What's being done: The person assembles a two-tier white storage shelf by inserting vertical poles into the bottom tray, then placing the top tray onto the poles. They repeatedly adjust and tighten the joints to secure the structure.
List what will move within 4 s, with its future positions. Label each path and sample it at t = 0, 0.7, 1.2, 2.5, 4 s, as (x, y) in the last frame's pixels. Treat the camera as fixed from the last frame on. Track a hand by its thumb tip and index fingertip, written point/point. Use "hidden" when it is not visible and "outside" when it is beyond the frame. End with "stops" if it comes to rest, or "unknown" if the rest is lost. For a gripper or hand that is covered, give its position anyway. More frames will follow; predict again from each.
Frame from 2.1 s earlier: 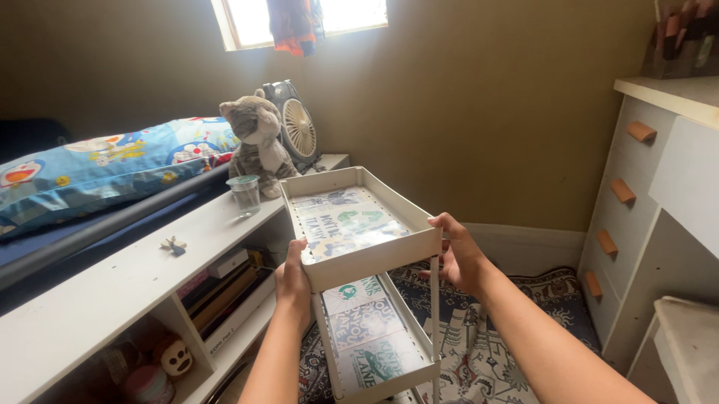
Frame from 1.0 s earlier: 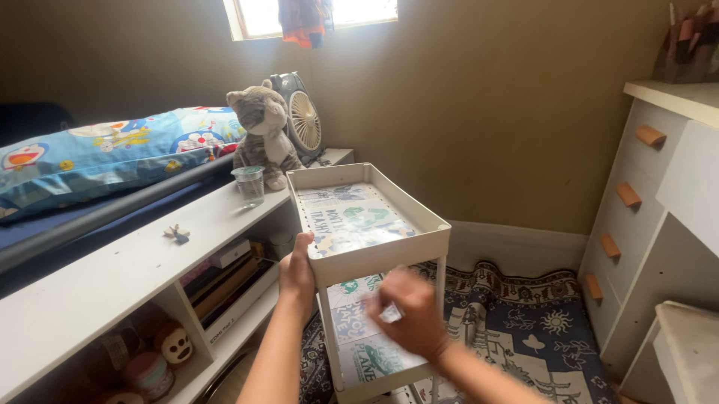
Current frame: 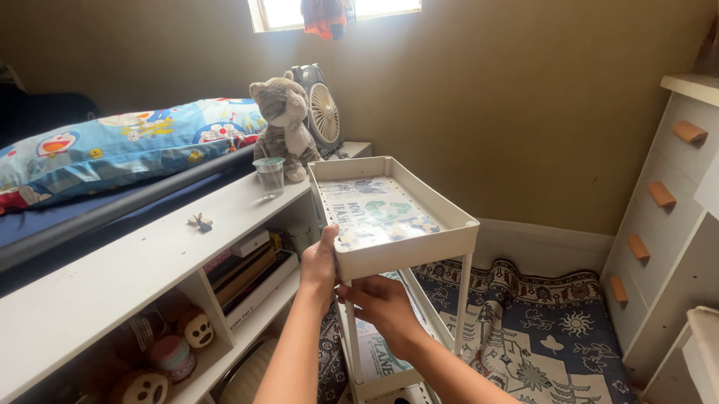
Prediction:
white tiered storage shelf: (390, 275) (393, 274) (390, 272) (396, 266) (408, 255)
left hand: (331, 225)/(349, 241) (336, 227)/(353, 240) (335, 226)/(333, 231) (409, 213)/(348, 237) (302, 237)/(281, 233)
right hand: (347, 289)/(343, 284) (350, 288)/(347, 284) (399, 250)/(388, 257) (453, 300)/(457, 323) (296, 239)/(300, 195)

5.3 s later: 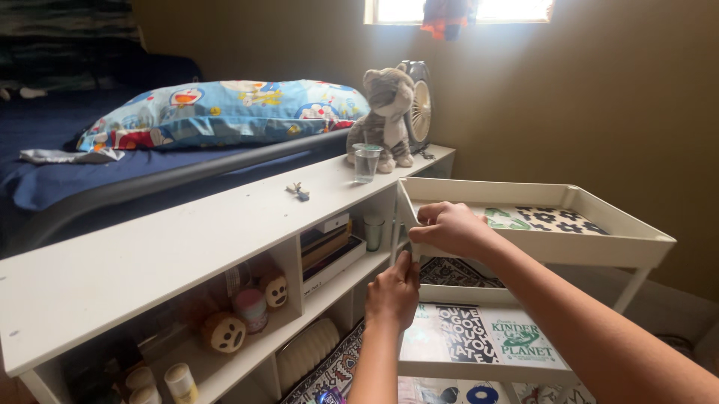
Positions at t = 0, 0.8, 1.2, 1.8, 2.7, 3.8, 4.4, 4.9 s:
white tiered storage shelf: (511, 297) (511, 293) (510, 296) (514, 298) (526, 311) (482, 285) (480, 283) (474, 285)
left hand: (414, 262)/(412, 270) (422, 272)/(421, 280) (423, 275)/(423, 277) (424, 282)/(429, 290) (513, 344)/(500, 342) (395, 245)/(396, 225) (398, 247)/(398, 246) (396, 248)/(396, 247)
right hand: (413, 236)/(424, 231) (419, 242)/(425, 237) (419, 246)/(430, 245) (424, 256)/(435, 253) (512, 257)/(511, 273) (560, 215)/(565, 208) (409, 237)/(418, 222) (409, 246)/(411, 235)

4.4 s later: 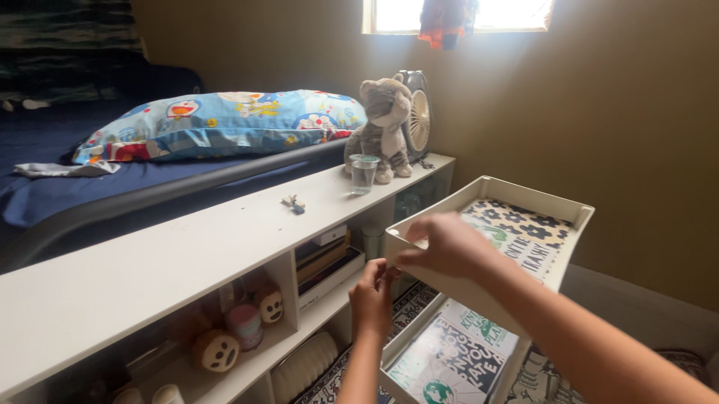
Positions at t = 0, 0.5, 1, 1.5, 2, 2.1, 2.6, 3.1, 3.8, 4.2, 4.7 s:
white tiered storage shelf: (477, 305) (472, 307) (471, 309) (481, 303) (489, 287) (485, 286) (472, 285) stops
left hand: (392, 266)/(394, 264) (391, 267)/(391, 266) (454, 320)/(424, 299) (511, 329)/(520, 322) (459, 306)/(459, 291) (452, 303)/(456, 290) (444, 294)/(450, 283) (443, 296)/(447, 281) (443, 295)/(448, 284) (442, 301)/(449, 282) (445, 293)/(450, 281)
right hand: (403, 257)/(412, 241) (403, 266)/(406, 253) (456, 266)/(475, 270) (487, 284)/(485, 280) (448, 263)/(456, 260) (445, 261)/(457, 260) (442, 259)/(456, 260) (438, 255)/(450, 258) (440, 256)/(446, 253) (441, 257)/(445, 255) (439, 264)/(451, 265)

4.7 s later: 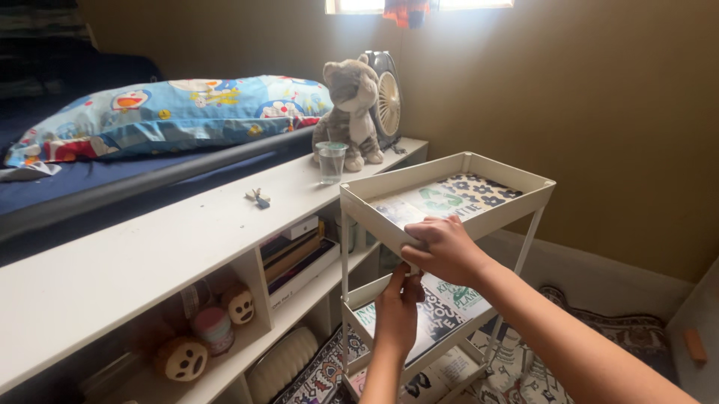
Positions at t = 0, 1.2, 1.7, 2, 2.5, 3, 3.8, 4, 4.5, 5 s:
white tiered storage shelf: (438, 267) (452, 261) (442, 264) (443, 264) (464, 259) (467, 263) (453, 269) (457, 266) (455, 273) (420, 266)
left hand: (413, 276)/(419, 264) (349, 235)/(359, 239) (351, 256)/(337, 240) (398, 277)/(366, 259) (544, 307)/(527, 284) (522, 286)/(517, 270) (447, 284)/(455, 282) (449, 283)/(456, 278) (417, 280)/(425, 270) (354, 260)/(345, 253)
right hand: (405, 249)/(418, 248) (498, 223)/(501, 216) (492, 234)/(504, 220) (482, 235)/(503, 227) (508, 242)/(506, 223) (505, 244)/(525, 245) (436, 250)/(454, 249) (436, 250)/(454, 249) (465, 233)/(491, 241) (486, 270)/(473, 234)

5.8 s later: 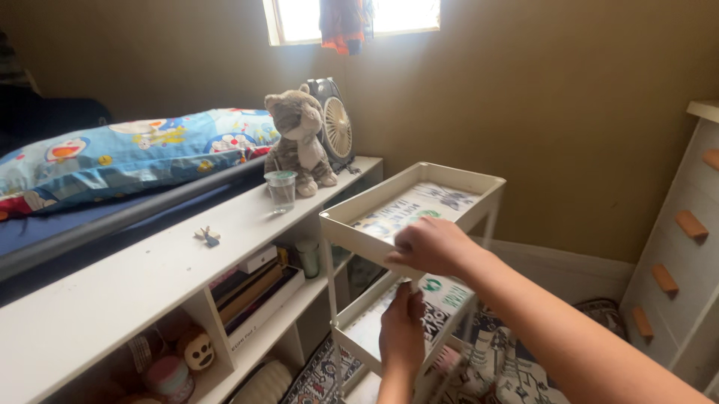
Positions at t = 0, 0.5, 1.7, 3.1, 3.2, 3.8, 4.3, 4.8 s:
left hand: (413, 296)/(413, 286) (394, 284)/(400, 278) (399, 283)/(401, 282) (396, 284)/(399, 280) (396, 284)/(398, 282) (397, 283)/(397, 274) (396, 287)/(400, 280) (349, 288)/(360, 295)
right hand: (390, 261)/(412, 257) (381, 253)/(392, 250) (384, 245)/(394, 245) (387, 251)/(392, 244) (386, 249)/(392, 244) (384, 253)/(394, 250) (382, 259)/(394, 258) (439, 239)/(450, 228)

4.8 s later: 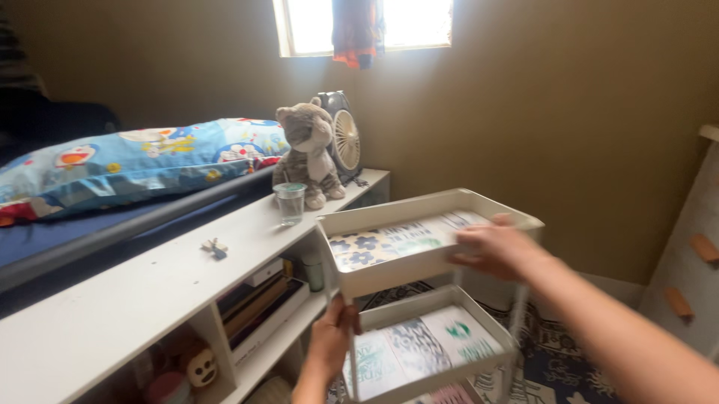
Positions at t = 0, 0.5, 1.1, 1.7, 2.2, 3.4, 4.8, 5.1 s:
white tiered storage shelf: (425, 299) (397, 304) (408, 288) (422, 296) (414, 294) (414, 293) (403, 287) (407, 288)
left hand: (350, 309)/(361, 316) (329, 293)/(303, 292) (422, 309)/(426, 304) (360, 315)/(368, 302) (368, 304)/(366, 301) (377, 305)/(377, 302) (449, 309)/(433, 293) (445, 300)/(450, 293)
right hand: (445, 261)/(456, 250) (459, 264)/(472, 266) (399, 266)/(421, 263) (361, 288)/(380, 283) (362, 277)/(373, 261) (361, 269)/(383, 265) (399, 265)/(431, 277) (396, 262)/(427, 276)

